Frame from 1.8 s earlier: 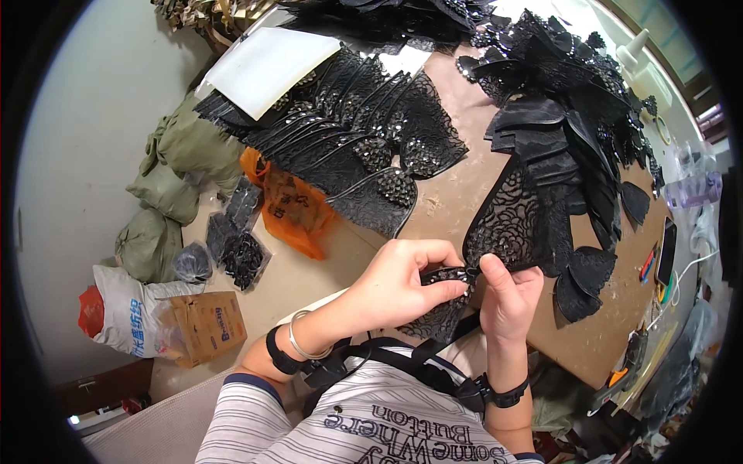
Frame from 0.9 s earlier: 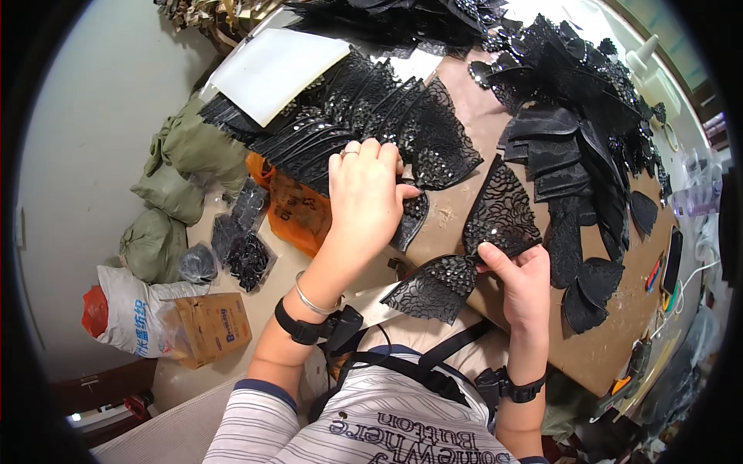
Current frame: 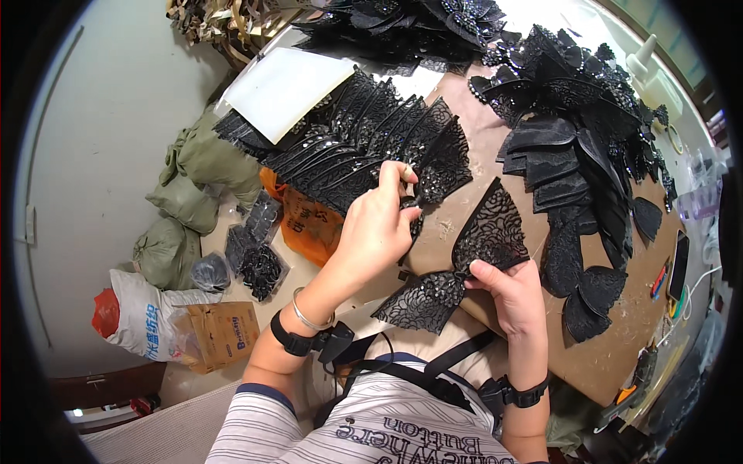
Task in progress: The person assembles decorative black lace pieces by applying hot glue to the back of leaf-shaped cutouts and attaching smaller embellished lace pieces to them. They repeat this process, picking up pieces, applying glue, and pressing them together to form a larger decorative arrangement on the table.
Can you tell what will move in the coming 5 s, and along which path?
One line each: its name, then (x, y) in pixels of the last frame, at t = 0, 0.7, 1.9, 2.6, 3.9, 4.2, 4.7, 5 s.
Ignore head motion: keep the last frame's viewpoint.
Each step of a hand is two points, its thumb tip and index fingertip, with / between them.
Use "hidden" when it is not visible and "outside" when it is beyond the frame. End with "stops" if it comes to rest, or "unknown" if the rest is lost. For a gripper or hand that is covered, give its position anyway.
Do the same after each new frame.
black lace bow with beaded center: (460, 275) (440, 212) (491, 293) (424, 186) stops
black lace bow with beaded center: (420, 200) (415, 184) (422, 199) hidden hidden hidden hidden hidden
hot glue gun: (639, 374) (639, 374) (639, 374) (639, 374) (647, 408) (612, 355) (642, 350) (633, 337)
black lace two-leaf cutout: hidden hidden hidden (599, 282) (556, 277) (562, 279) (570, 266) (588, 292)
black lace two-leaf cutout: hidden hidden hidden (596, 300) (560, 349) (570, 361) (608, 366) (608, 366)
left hand: (414, 212)/(406, 178) (405, 190)/(404, 168) (412, 210)/(398, 174) (496, 233)/(511, 224) (534, 336)/(534, 310) (542, 345)/(543, 328) (562, 279)/(570, 273) (566, 282)/(576, 292)
right hand: (475, 263)/(477, 246) (450, 209)/(454, 190) (510, 288)/(510, 263) (467, 231)/(507, 191) (603, 420)/(619, 394) (566, 378)/(586, 353) (603, 383)/(625, 356) (594, 361)/(617, 336)

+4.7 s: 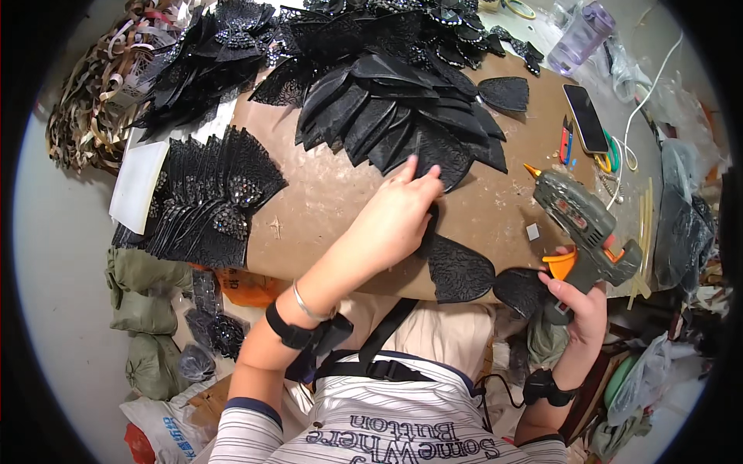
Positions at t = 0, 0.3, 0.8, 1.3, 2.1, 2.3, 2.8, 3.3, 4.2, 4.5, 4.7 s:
hot glue gun: (580, 226) (560, 219) (619, 251) (519, 247) (525, 233) (525, 234) (539, 307) (518, 313) (574, 282) (597, 243) (594, 238)
black lace two-leaf cutout: (427, 191) (471, 204) (468, 193) (451, 190) stops
black lace two-leaf cutout: (495, 284) (495, 284) (456, 270) stops
left hand: (428, 209)/(435, 198) (438, 208)/(457, 212) (441, 257)/(447, 223) (426, 264)/(421, 227) (423, 266)/(422, 229) (421, 265)/(421, 228) (419, 254)/(417, 217) (418, 252)/(419, 218) (413, 252)/(414, 217) (413, 254)/(415, 223) (408, 254)/(412, 231)
right hand: (553, 284)/(568, 242) (527, 268)/(544, 227) (568, 304)/(581, 252) (508, 314)/(512, 271) (517, 289)/(526, 270) (518, 288)/(527, 268) (529, 371)/(531, 336) (505, 362)/(509, 345) (562, 334)/(562, 301) (616, 244)/(620, 263) (558, 90)/(564, 80)

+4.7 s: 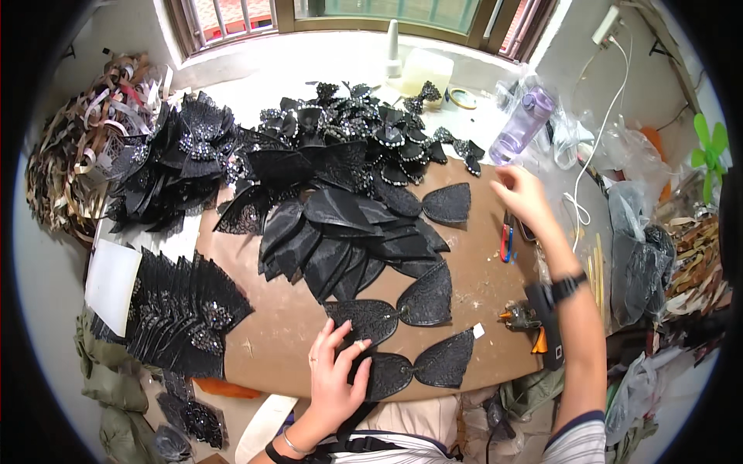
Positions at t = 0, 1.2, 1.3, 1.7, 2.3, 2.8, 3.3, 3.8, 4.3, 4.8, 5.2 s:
black lace two-leaf cutout: (397, 312) (397, 312) (397, 312) (397, 308) (396, 302) (411, 357) (366, 376) (283, 341) (261, 331) (257, 326) (257, 326)
small beaded black bow: hidden (401, 311) (400, 313) (400, 313) (396, 303) (414, 356) (369, 376) (283, 343) (261, 332) stops
small beaded black bow: hidden hidden hidden hidden hidden hidden hidden hidden (442, 149) (458, 321) (421, 415)
left hand: (366, 363)/(367, 346) (386, 318)/(373, 292) (385, 318)/(371, 294) (378, 318)/(368, 292) (384, 309)/(376, 292) (399, 380)/(380, 358) (356, 393)/(341, 377) (276, 358)/(259, 345) (252, 343)/(239, 333) (403, 388)/(392, 345) (405, 430)/(403, 410)
right hand: (497, 186)/(503, 173) (420, 306)/(424, 303) (416, 304)/(421, 303) (418, 304)/(434, 304) (440, 299)/(449, 297) (427, 357)/(426, 329) (369, 385)/(359, 361) (341, 347)/(345, 319) (448, 158)/(446, 140) (484, 323)/(485, 307) (440, 412)/(441, 396)

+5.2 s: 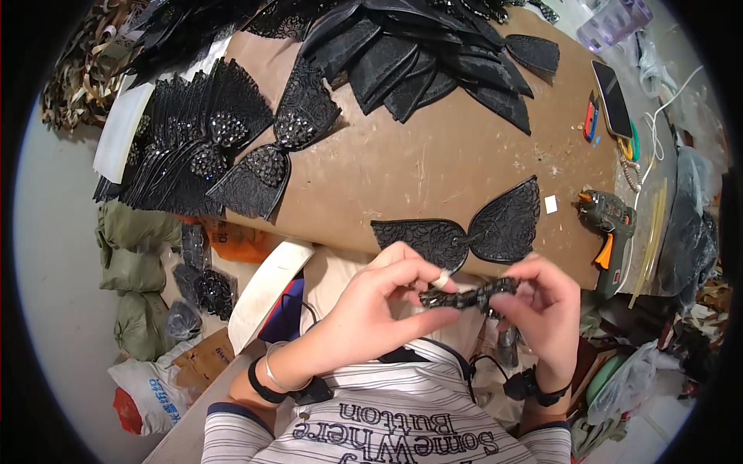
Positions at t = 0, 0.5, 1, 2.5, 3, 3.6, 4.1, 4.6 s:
black lace two-leaf cutout: (468, 240) (468, 240) (465, 236) (475, 280) (451, 275) (293, 153) (296, 159) (296, 159)
small beaded black bow: (469, 298) (475, 250) (465, 238) (474, 283) (451, 276) (291, 154) stops
left hand: (444, 316)/(450, 283) (456, 250)/(453, 211) (445, 251)/(438, 221) (459, 296)/(452, 269) (441, 290)/(429, 279) (295, 175)/(277, 158) (269, 63)/(263, 34) (350, 37)/(351, 7)
right hand: (491, 301)/(499, 276) (494, 250)/(495, 233) (484, 238)/(494, 224) (481, 283)/(488, 263) (463, 276)/(472, 258) (307, 150)/(334, 159) (549, 208)/(543, 191) (598, 256)/(614, 246)

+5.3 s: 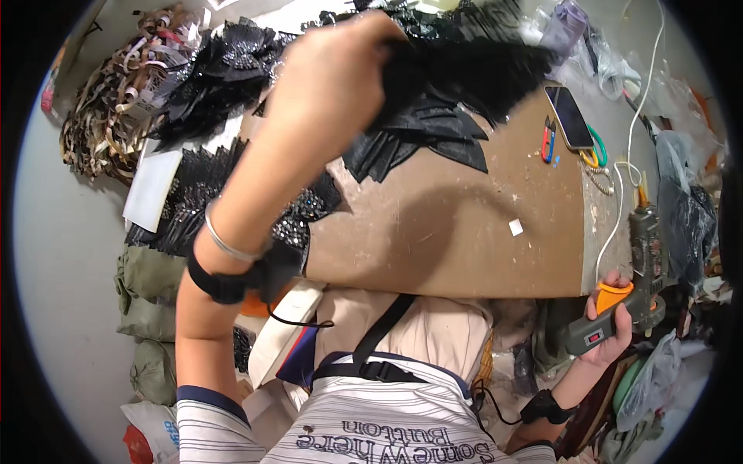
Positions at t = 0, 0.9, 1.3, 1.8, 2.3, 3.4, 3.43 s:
hot glue gun: (642, 273) (565, 246) (598, 272) (619, 284) (517, 260) (523, 262) (525, 264)
black lace two-leaf cutout: (424, 70) (460, 105) (461, 229) (466, 211) (461, 215) stops
black lace two-leaf cutout: (430, 81) (463, 264) stops
left hand: (383, 57)/(392, 42) (418, 100)/(422, 84) (445, 242)/(457, 217) (455, 214)/(456, 202) (427, 257)/(435, 236) stops
right hand: (617, 308)/(617, 277) (530, 270)/(543, 244) (562, 301)/(570, 275) (588, 318)/(595, 288) (508, 326)/(515, 292) (525, 327)/(534, 307) (527, 331)/(535, 308)

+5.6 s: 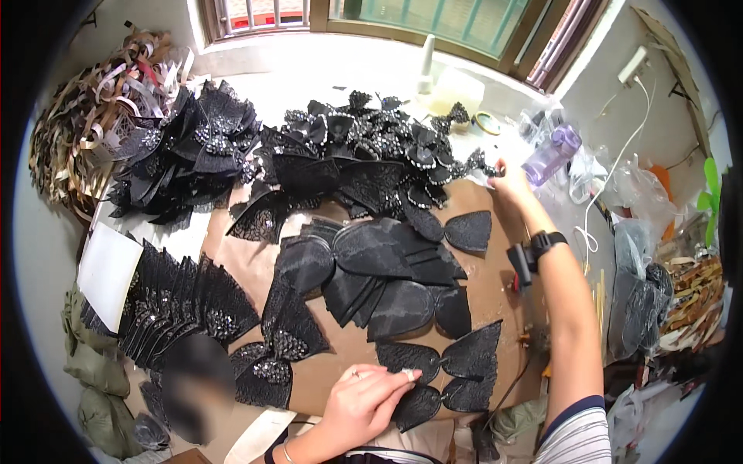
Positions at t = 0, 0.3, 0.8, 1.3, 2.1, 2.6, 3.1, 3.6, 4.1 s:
black lace two-leaf cutout: (441, 361) (441, 361) (441, 361) (441, 361) (438, 355) (453, 357) (402, 413) (365, 431) (301, 370)
small beaded black bow: (478, 165) (504, 300) (455, 436) (438, 357) (436, 355) (447, 353) (393, 413) (379, 423) (298, 366)
small beaded black bow: hidden (477, 274) (516, 327) stops
left hand: (405, 385)/(413, 373) (442, 368)/(428, 305) (430, 450)/(437, 427) (426, 362)/(412, 351) (417, 352)/(417, 332) (427, 358)/(425, 340) (386, 420)/(382, 398) (368, 434)/(361, 424) (294, 381)/(283, 372)
right hand: (483, 181)/(493, 170) (522, 315)/(529, 283) (469, 438)/(477, 422) (458, 356)/(462, 349) (455, 350)/(466, 342) (488, 378)/(488, 377) (417, 410)/(416, 397) (392, 412)/(392, 408) (407, 381)/(416, 363)

